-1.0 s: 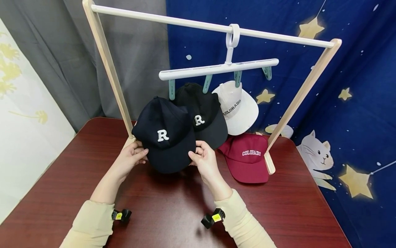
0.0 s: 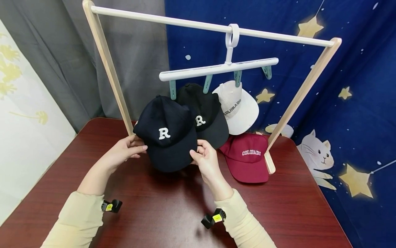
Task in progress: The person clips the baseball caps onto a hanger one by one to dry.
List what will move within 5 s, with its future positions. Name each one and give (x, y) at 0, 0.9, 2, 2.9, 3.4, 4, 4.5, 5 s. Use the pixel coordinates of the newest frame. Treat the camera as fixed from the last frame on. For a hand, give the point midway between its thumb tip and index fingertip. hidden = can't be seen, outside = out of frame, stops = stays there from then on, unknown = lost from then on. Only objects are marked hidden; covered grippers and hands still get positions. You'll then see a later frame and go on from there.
left hand: (141, 143) (131, 122) (141, 103) (156, 95) (163, 87) (170, 84) stops

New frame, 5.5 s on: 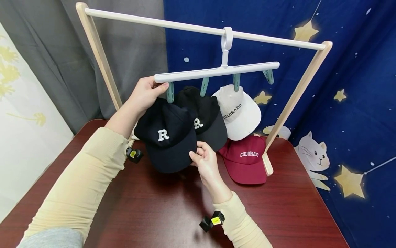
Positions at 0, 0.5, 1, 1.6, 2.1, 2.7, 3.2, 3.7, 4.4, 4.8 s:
navy baseball cap with white R: (165, 135) (166, 134) (167, 135) (167, 135) (166, 133) (166, 132) (164, 132) (165, 131) (168, 129) (172, 131)
left hand: (165, 83) (164, 83) (163, 82) (163, 82) (164, 83) (165, 85) (164, 85) (164, 85) (163, 86) (160, 89)
right hand: (186, 150) (187, 149) (189, 149) (188, 148) (188, 145) (188, 142) (186, 143) (184, 145) (182, 148) (184, 153)

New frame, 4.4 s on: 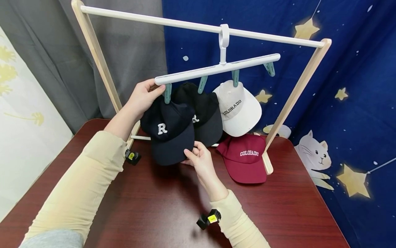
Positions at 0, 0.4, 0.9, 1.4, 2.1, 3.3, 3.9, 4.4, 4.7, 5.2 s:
left hand: (162, 85) (159, 88) (157, 91) (154, 95) (152, 101) (193, 137) (209, 151) (214, 155) (216, 156) (218, 158)
right hand: (181, 147) (183, 152) (187, 157) (194, 159) (208, 160) (246, 160) (262, 162) (271, 165) (275, 167) (274, 169)

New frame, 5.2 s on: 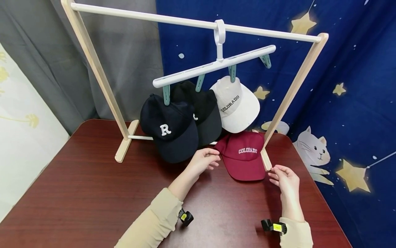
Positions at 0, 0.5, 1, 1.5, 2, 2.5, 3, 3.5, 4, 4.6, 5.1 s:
left hand: (216, 156) (218, 156) (220, 157) (221, 158) (222, 159) (224, 159) (222, 160) (222, 162) (222, 165) (221, 167) (221, 168)
right hand: (272, 166) (270, 169) (269, 171) (268, 172) (267, 172) (266, 172) (263, 172) (261, 174) (259, 175) (258, 177) (255, 177)

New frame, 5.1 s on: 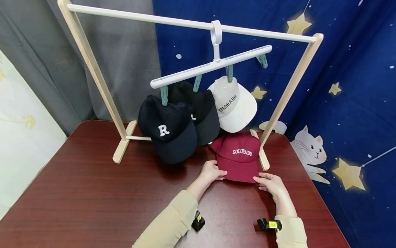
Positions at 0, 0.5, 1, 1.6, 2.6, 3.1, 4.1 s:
maroon Colorado baseball cap: (238, 156) (238, 157) (240, 160) (240, 162) (241, 164) (242, 163) (245, 159)

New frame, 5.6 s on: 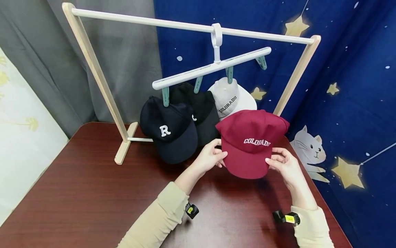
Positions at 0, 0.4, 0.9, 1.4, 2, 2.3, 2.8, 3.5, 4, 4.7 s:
maroon Colorado baseball cap: (251, 143) (251, 139) (251, 134) (250, 129) (248, 123) (247, 122) (246, 121) stops
left hand: (224, 150) (224, 148) (224, 145) (224, 141) (223, 137) stops
right hand: (265, 155) (266, 151) (266, 145) (265, 140) (264, 134) (264, 132) (264, 132) (265, 128) (272, 121) (280, 96)

